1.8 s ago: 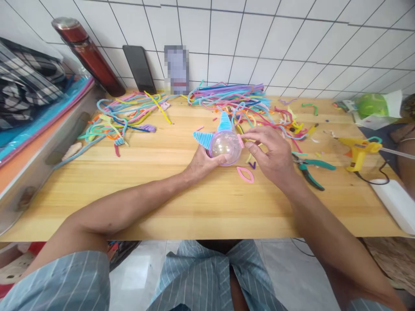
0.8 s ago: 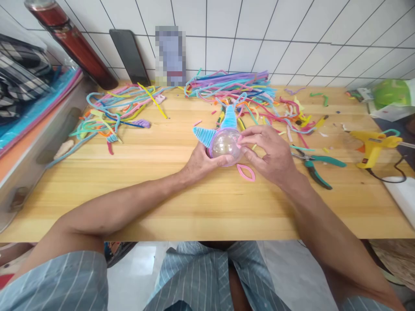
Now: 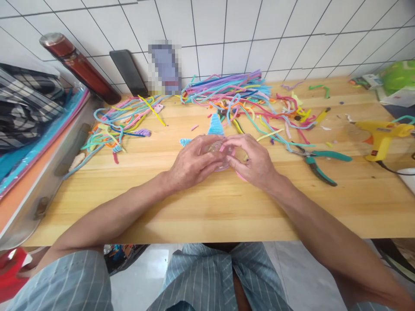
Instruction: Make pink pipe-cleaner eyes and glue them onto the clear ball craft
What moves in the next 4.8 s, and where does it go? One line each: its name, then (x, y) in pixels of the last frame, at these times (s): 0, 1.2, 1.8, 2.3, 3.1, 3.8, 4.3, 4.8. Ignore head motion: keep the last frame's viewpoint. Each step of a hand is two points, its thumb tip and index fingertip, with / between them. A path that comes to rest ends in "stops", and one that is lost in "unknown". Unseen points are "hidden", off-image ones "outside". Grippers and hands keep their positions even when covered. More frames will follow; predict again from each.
pink pipe-cleaner eye loop: (226, 150) (223, 150) (222, 150) (223, 151) (222, 151) (223, 151) (217, 152) (219, 151)
left hand: (221, 166)/(227, 157) (218, 164)/(221, 153) (219, 165)/(220, 155) (218, 165)/(219, 156) (218, 164)/(219, 155) (218, 165)/(218, 156) (218, 162)/(215, 155) (219, 158)/(215, 149)

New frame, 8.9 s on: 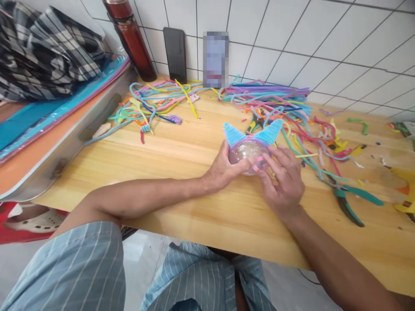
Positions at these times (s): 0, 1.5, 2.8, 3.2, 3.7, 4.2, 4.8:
right hand: (257, 170)/(263, 154) (255, 167)/(256, 152) (254, 168)/(255, 154) (255, 170)/(257, 153) (256, 170)/(255, 156) (256, 172)/(256, 155) (256, 172)/(258, 154)

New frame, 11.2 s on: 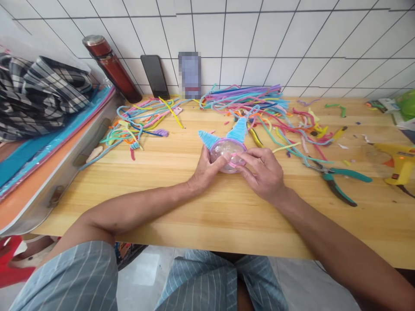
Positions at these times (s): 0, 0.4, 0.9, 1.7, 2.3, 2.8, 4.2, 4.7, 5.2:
left hand: (230, 153)/(218, 132) (233, 153)/(222, 136) (236, 158)/(223, 142) (232, 154)/(223, 137) (227, 153)/(222, 138) (228, 153)/(222, 137) (234, 156)/(224, 140) (237, 157)/(223, 141) (232, 151)/(220, 137)
right hand: (238, 164)/(234, 151) (236, 165)/(234, 153) (237, 164)/(232, 155) (236, 165)/(236, 151) (236, 165)/(237, 150) (237, 164)/(237, 151) (247, 157)/(242, 150) (246, 161)/(242, 148) (239, 162)/(238, 147)

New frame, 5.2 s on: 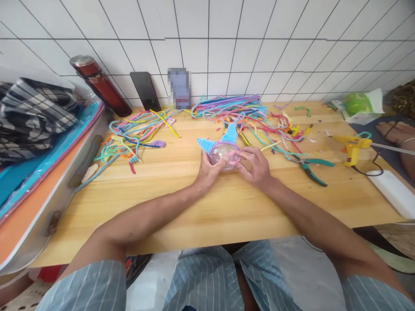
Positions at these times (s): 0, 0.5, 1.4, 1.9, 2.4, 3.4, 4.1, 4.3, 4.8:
pink pipe-cleaner eye loop: (233, 158) (232, 155) (234, 154) (234, 156) (235, 156) (236, 154) (241, 162) stops
pink pipe-cleaner eye loop: (253, 178) (253, 178) (253, 178) (253, 178) (253, 178) (253, 178) (252, 179) (261, 173) (262, 176)
left hand: (230, 155)/(216, 143) (232, 155)/(214, 143) (229, 152)/(217, 141) (235, 159)/(216, 143) (234, 156)/(218, 143) (236, 153)/(217, 141) (243, 161)/(225, 145) (242, 163)/(226, 146) (243, 161)/(221, 146)
right hand: (236, 164)/(234, 151) (234, 159)/(231, 149) (236, 159)/(232, 146) (235, 159)/(231, 148) (234, 160)/(231, 147) (243, 153)/(239, 144) (251, 178)/(258, 179) (256, 175)/(262, 177) (257, 177)/(256, 171)

